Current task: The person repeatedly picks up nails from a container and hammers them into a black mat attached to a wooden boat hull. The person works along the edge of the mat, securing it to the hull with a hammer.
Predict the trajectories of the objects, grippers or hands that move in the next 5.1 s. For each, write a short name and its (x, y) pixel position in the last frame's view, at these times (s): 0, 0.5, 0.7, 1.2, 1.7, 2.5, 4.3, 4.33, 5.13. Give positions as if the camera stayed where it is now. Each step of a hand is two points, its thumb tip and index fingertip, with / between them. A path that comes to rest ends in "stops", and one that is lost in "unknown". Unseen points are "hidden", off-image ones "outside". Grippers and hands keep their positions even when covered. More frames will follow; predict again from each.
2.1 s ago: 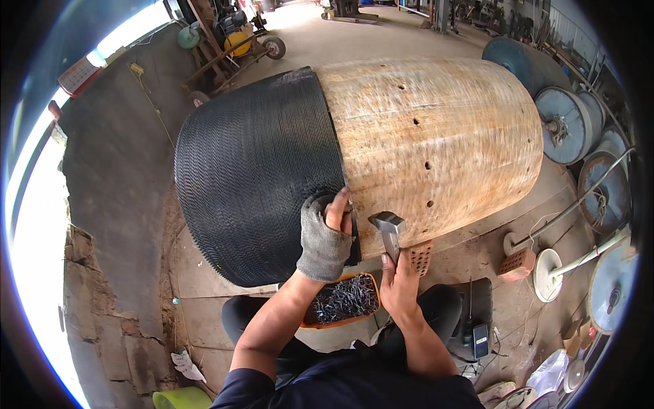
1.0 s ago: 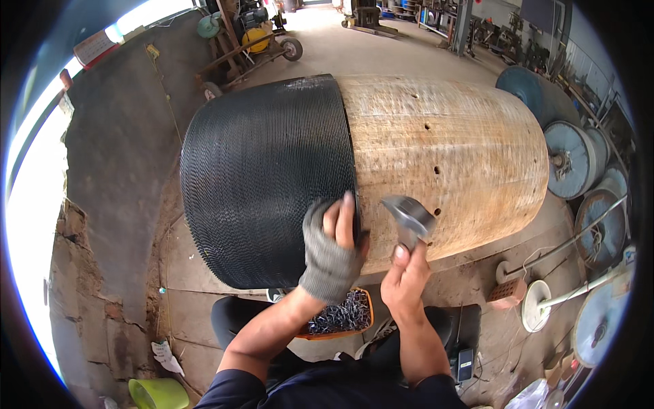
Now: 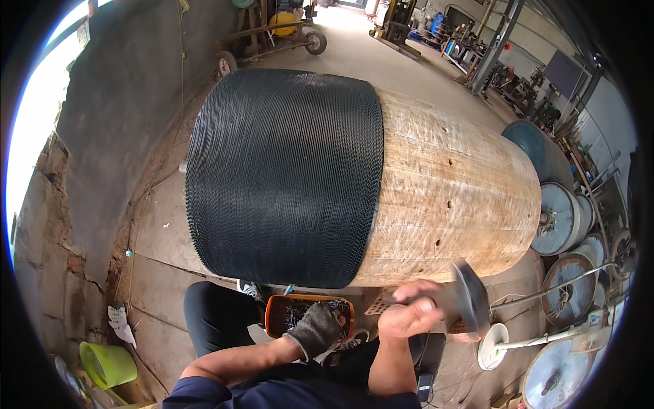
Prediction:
steel hammer: (454, 298) (398, 233) (448, 287) (399, 233) (421, 255) (386, 263) (387, 256) (395, 273) (426, 300)
left hand: (338, 327)/(337, 320) (342, 302)/(347, 294) (318, 245)/(339, 222) (311, 204)/(321, 186) (309, 203)/(317, 185) (355, 242)/(371, 224) (340, 324)/(335, 323) (340, 324)/(336, 322) (341, 304)/(346, 298)
right hand: (424, 304)/(418, 287) (396, 259)/(398, 264) (424, 296)/(418, 285) (392, 256)/(395, 264) (403, 269)/(401, 269) (376, 286)/(383, 285) (376, 288)/(378, 290) (385, 293)/(383, 292) (395, 297)/(395, 293)

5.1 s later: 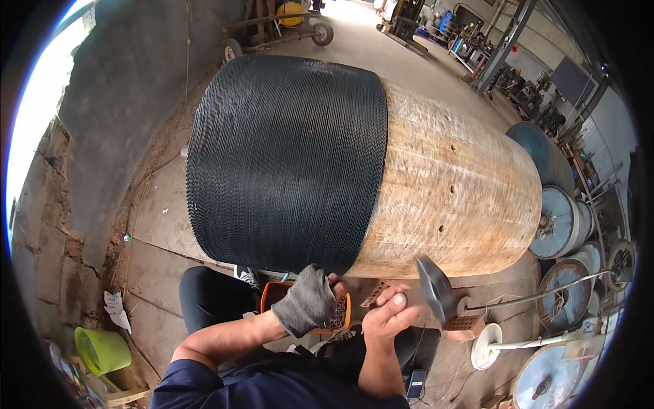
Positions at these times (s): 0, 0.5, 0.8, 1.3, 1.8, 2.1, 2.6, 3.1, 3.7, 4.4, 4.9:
steel hammer: (425, 293) (395, 247) (380, 251) (376, 266) (380, 264) (399, 286) (382, 263) (433, 323) (411, 280) (403, 273) (394, 274)
large wooden drum partly covered in black mat: (374, 172) (375, 175) (371, 182) (372, 188) (372, 188) (372, 188) (372, 188) (372, 188) (372, 188) (370, 174) (369, 186)
left hand: (337, 294)/(343, 288) (314, 203)/(328, 187) (308, 190)/(324, 178) (350, 239)/(367, 218) (358, 240)/(368, 207) (350, 274)/(360, 249) (329, 319)/(325, 315) (329, 322)/(328, 317) (324, 231)/(343, 216) (322, 206)/(336, 189) (312, 189)/(331, 172)
right hand: (394, 288)/(393, 284) (382, 267)/(383, 270) (373, 272)/(384, 268) (367, 287)/(373, 284) (370, 282)/(377, 278) (382, 289)/(388, 280) (377, 284)/(376, 283) (392, 305)/(393, 296) (390, 295)/(387, 290) (381, 290)/(384, 292) (374, 282)/(381, 279)

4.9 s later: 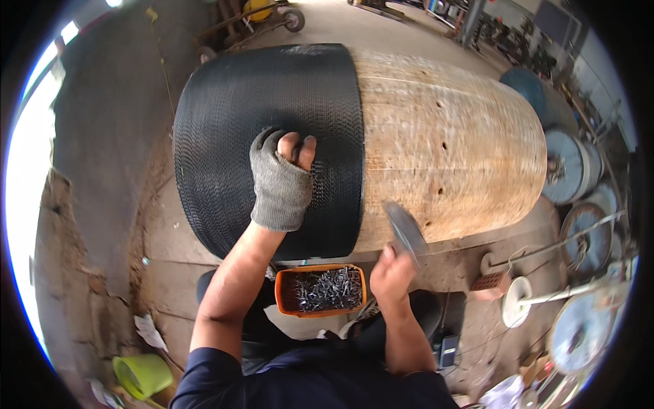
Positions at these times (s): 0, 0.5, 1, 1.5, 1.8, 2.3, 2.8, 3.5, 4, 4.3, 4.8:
steel hammer: (405, 237) (385, 234) (383, 227) (385, 223) (383, 227) (412, 249) (446, 282) (417, 244) (385, 231) (385, 234) (381, 226)
left hand: (300, 163)/(314, 140) (350, 216)/(367, 189) (358, 213)/(362, 178) (349, 294)/(350, 286) (349, 297)/(347, 293) (353, 303)/(349, 301) (316, 203)/(321, 195) (315, 184)/(324, 170) (309, 181)/(322, 167) (348, 223)/(358, 203) (355, 218)/(358, 187)
right hand: (384, 249)/(392, 245) (379, 258)/(386, 253) (377, 254)/(387, 247) (382, 251)/(386, 253) (379, 253)/(386, 251) (395, 269)/(392, 265) (409, 271)/(407, 265) (397, 259)/(397, 266) (376, 252)/(386, 248) stops

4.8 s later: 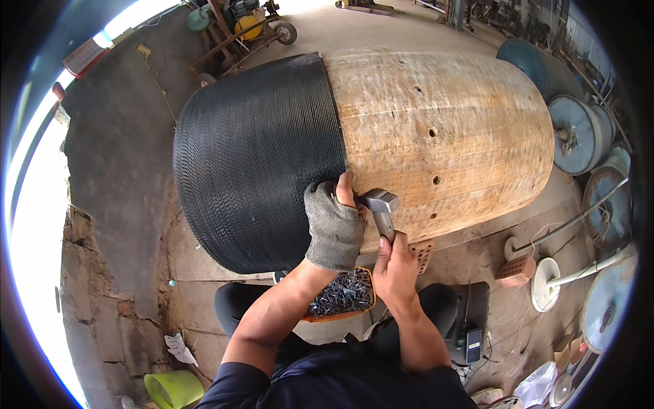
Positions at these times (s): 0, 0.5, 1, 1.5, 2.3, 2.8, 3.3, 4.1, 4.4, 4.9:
steel hammer: (382, 213) (383, 208) (440, 250) (397, 208) (396, 205) (425, 248) (389, 219) (418, 224) (424, 234) (385, 206)
large wooden drum partly covered in black mat: (356, 153) (356, 153) (356, 153) (356, 153) (348, 137) (353, 138) (356, 145) stops
left hand: (353, 208)/(346, 173) (360, 289)/(360, 273) (363, 290)/(357, 289) (359, 282)/(356, 280) (287, 185)/(287, 165) (276, 164)/(280, 140) (342, 199)/(347, 173) (355, 236)/(345, 201) (360, 298)/(356, 293) (364, 295)/(358, 293)
right hand: (382, 245)/(389, 241) (381, 240)/(389, 241) (401, 258)/(401, 249) (388, 240)/(391, 240) (389, 234)/(395, 236) (391, 240)/(393, 234) (386, 244)/(391, 241) (398, 241)/(402, 233) (391, 241)/(391, 240) (384, 239)/(387, 240)

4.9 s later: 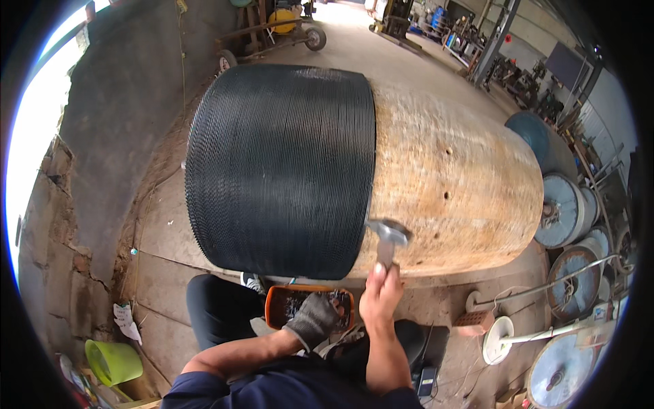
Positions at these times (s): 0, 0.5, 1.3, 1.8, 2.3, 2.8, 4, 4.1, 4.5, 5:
steel hammer: (387, 242) (445, 316) (396, 237) (387, 255) (388, 258) (413, 281) (392, 259) (434, 299) (438, 321) (402, 250)
left hand: (339, 316)/(332, 314) (330, 266)/(334, 263) (313, 187)/(323, 170) (351, 235)/(371, 212) (360, 232)/(370, 194) (350, 282)/(361, 250) (341, 290)/(337, 293) (335, 272)/(340, 268) (325, 199)/(340, 183) (323, 182)/(338, 168)
right hand: (380, 272)/(379, 273) (406, 291)/(401, 283) (389, 263)/(389, 267) (377, 276)/(384, 272) (378, 277)/(385, 272) (392, 282)/(398, 271) (383, 279)/(383, 279) (399, 295)/(394, 289) (397, 296)/(398, 293) (387, 274)/(390, 273)

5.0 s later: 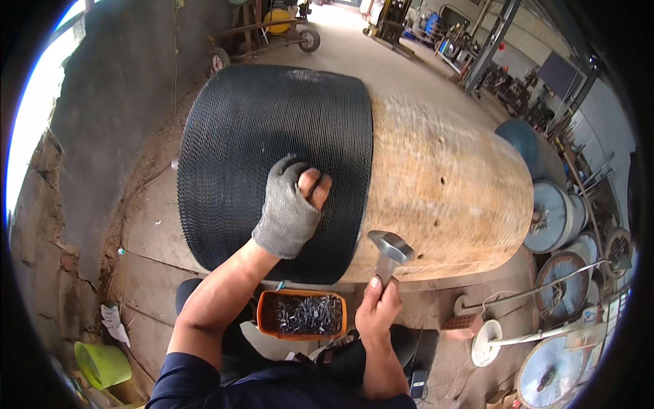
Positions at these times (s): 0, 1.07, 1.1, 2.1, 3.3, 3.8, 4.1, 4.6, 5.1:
steel hammer: (388, 258) (366, 250) (371, 257) (437, 326) (374, 252) (411, 284) (379, 256) (375, 267) (375, 254)
large wooden drum partly covered in black mat: (365, 178) (359, 189) (359, 189) (359, 189) (357, 178) (365, 176) (366, 176) (370, 191) (370, 191)
left hand: (312, 192)/(328, 178) (352, 241)/(349, 202) (352, 241)/(350, 202) (326, 323)/(327, 318) (317, 212)/(334, 195) (317, 204)/(333, 187) (318, 178)/(330, 163) (341, 236)/(354, 217) (348, 234)/(357, 200)
right hand: (374, 281)/(377, 280) (357, 278)/(367, 272) (359, 280)/(369, 274) (394, 302)/(391, 292) (368, 274)/(373, 277) (376, 279)/(381, 277) (366, 276)/(374, 278) (363, 288)/(372, 285) (365, 277)/(372, 269)

